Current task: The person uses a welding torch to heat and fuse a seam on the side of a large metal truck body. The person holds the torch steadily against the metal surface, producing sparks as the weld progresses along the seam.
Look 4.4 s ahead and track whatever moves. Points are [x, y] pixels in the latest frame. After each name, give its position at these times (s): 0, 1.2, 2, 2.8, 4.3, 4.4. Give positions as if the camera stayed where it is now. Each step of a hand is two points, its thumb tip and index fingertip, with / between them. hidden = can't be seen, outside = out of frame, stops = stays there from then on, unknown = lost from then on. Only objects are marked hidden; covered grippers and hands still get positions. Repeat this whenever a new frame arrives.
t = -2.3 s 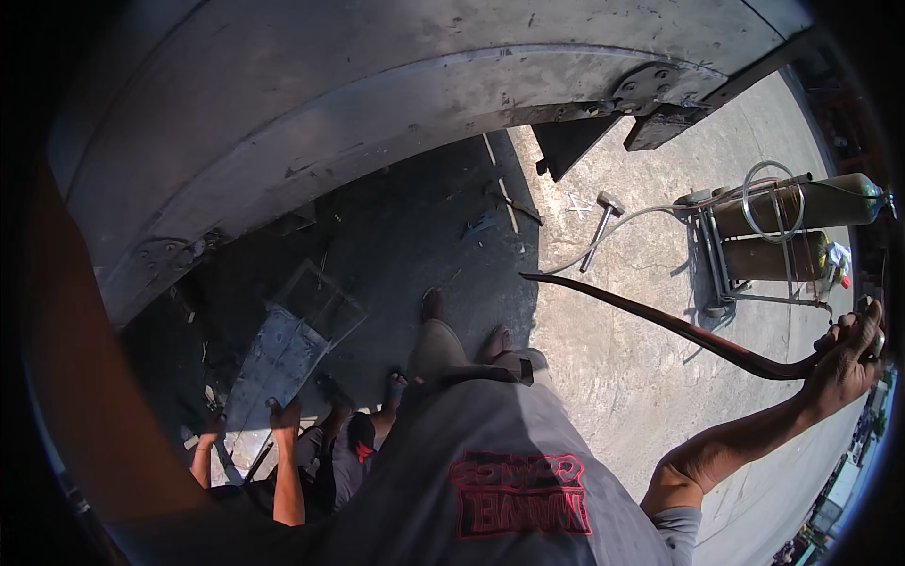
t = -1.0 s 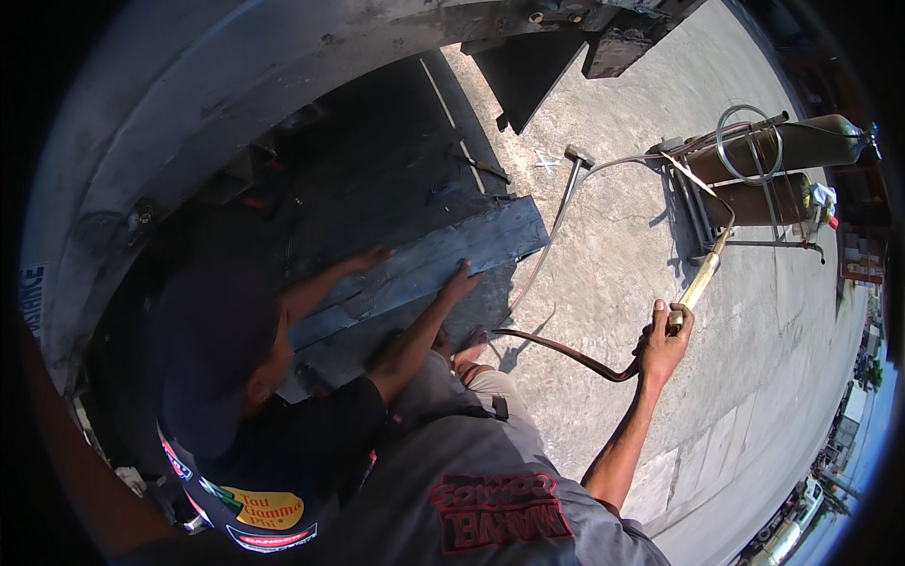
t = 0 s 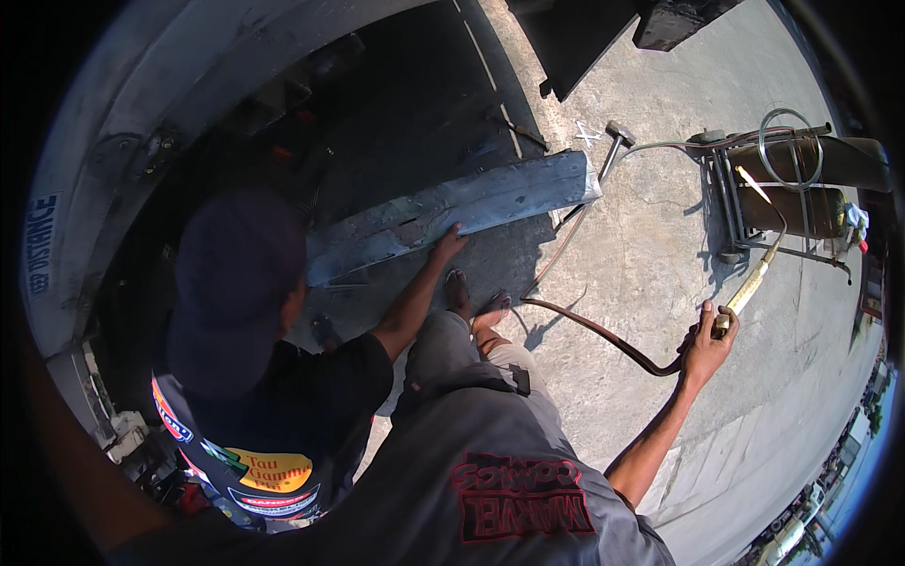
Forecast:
brass gas welding torch with hose: [751, 282] [816, 333] [745, 265] [723, 226] hidden hidden
left hand: [472, 235]/[466, 230] [374, 336]/[394, 328] unknown
right hand: [711, 301]/[719, 307] [766, 381]/[781, 379] [687, 329]/[709, 332] [668, 239]/[688, 250] unknown

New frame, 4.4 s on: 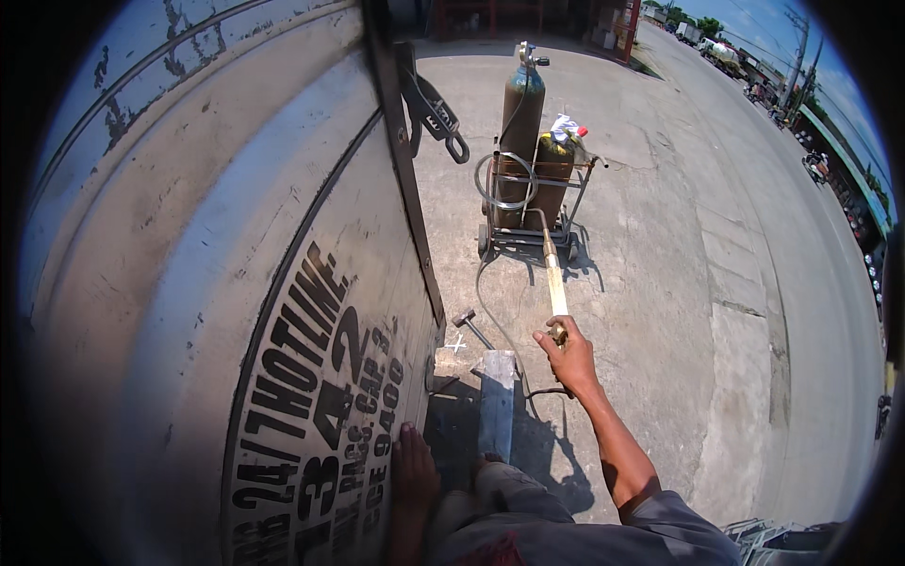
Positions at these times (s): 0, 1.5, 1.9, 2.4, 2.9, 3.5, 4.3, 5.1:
brass gas welding torch with hose: [554, 280] [488, 139] [484, 142] [474, 146] [467, 142] stops
left hand: [430, 451]/[416, 431] [513, 161]/[497, 186] [515, 180]/[483, 180] [513, 176]/[488, 204] [506, 170]/[487, 198] [506, 173]/[484, 201] [494, 191]/[477, 194] [498, 175]/[481, 199]
right hand: [539, 336]/[552, 327] [485, 375]/[502, 341] [478, 383]/[490, 352] [466, 383]/[478, 342] [465, 376]/[475, 342] [469, 380]/[476, 346] [456, 387]/[465, 342] [452, 384]/[462, 341]

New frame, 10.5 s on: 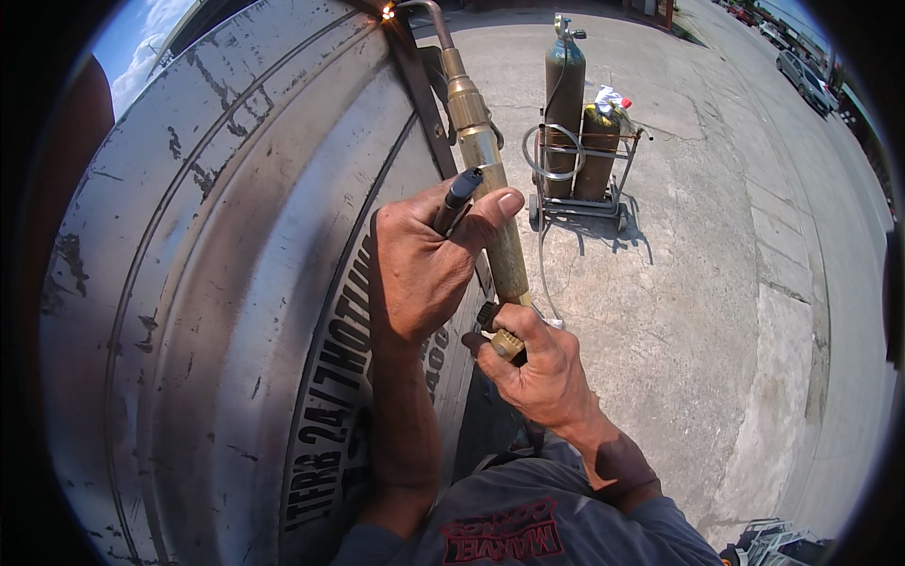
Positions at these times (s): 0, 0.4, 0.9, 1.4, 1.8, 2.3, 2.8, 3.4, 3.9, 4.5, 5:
small black lighter: [457, 201] [454, 200] [453, 200] [455, 200] [459, 201] [461, 199] [460, 198] [458, 200] [458, 198] [449, 193] [458, 175]
right hand: [475, 347]/[494, 321] [475, 348]/[493, 321] [475, 348]/[493, 319] [477, 349]/[492, 320] [476, 348]/[495, 322] [478, 350]/[492, 317] [480, 349]/[491, 315] [483, 352]/[492, 317] [483, 343]/[496, 315] [497, 347]/[494, 298] [495, 331]/[525, 300]

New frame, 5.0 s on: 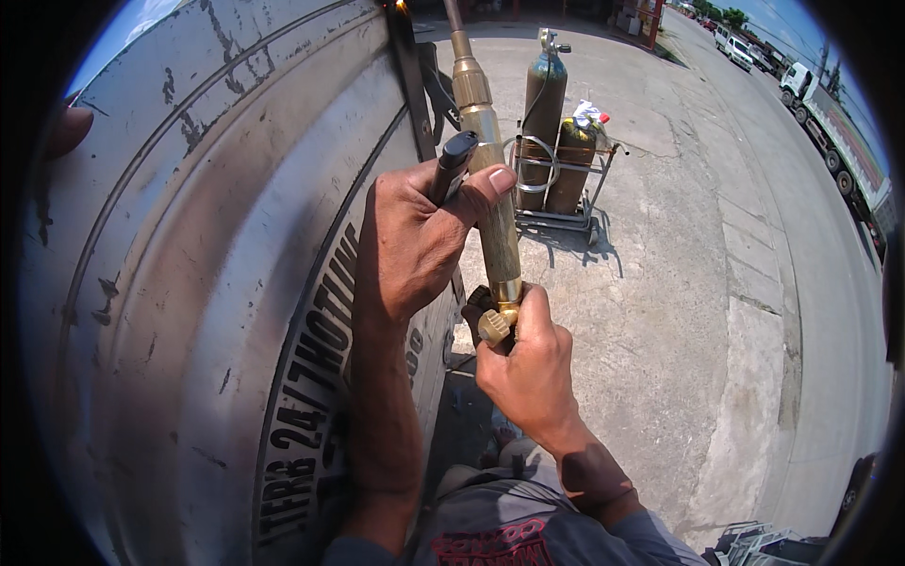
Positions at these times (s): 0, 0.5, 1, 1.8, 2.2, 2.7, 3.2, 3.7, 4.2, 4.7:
brass gas welding torch with hose: [484, 143] [478, 144] [475, 144] [469, 146] [467, 151] stops
small black lighter: [451, 166] [446, 163] [441, 159] [435, 162] [428, 165] stops
left hand: [504, 173]/[492, 194] [503, 172]/[490, 190] [502, 180]/[480, 180] [494, 173]/[477, 189] [492, 175]/[477, 190] [489, 177]/[474, 188] [488, 178]/[472, 191] [489, 177]/[466, 199] stops
right hand: [478, 332]/[509, 300] [471, 329]/[498, 304] [467, 329]/[494, 293] [454, 326]/[483, 291] [426, 352]/[467, 288] [430, 340]/[463, 300] stops

